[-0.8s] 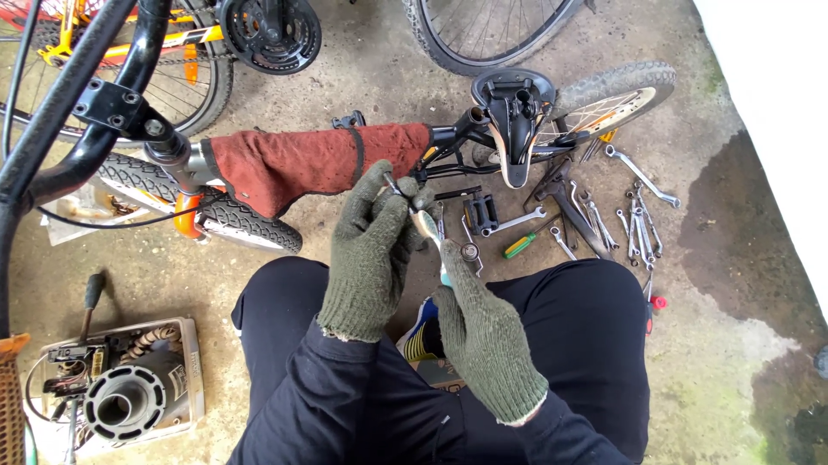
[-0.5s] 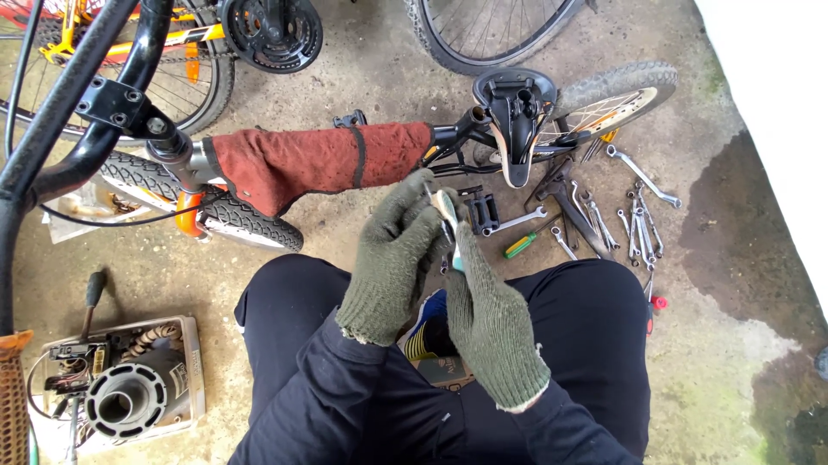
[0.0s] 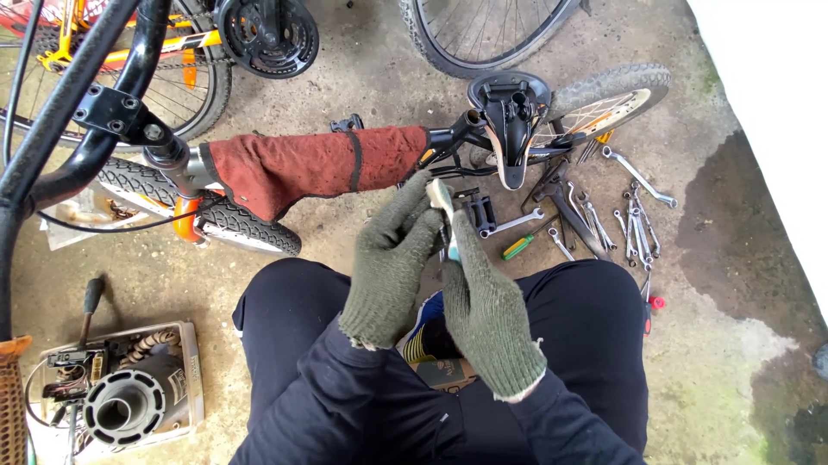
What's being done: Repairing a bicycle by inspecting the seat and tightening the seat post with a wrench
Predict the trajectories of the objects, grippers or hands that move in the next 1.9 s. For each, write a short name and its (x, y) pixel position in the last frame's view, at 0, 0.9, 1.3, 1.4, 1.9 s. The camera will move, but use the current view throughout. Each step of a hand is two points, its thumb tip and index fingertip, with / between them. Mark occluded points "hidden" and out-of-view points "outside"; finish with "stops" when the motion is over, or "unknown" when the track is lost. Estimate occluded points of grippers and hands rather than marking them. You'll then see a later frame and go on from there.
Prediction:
white and teal toothbrush: (450, 225) (439, 213) (448, 215) (438, 234) (436, 242)
small dark metal bolt: (437, 213) (426, 202) (435, 206) (420, 195) (413, 195)
left hand: (433, 218)/(423, 181) (420, 221)/(413, 177) (430, 224)/(426, 182) (418, 216)/(410, 175) (416, 220)/(407, 177)
right hand: (447, 277)/(461, 219) (437, 269)/(452, 208) (442, 273)/(455, 214) (434, 285)/(448, 227) (431, 294)/(446, 235)

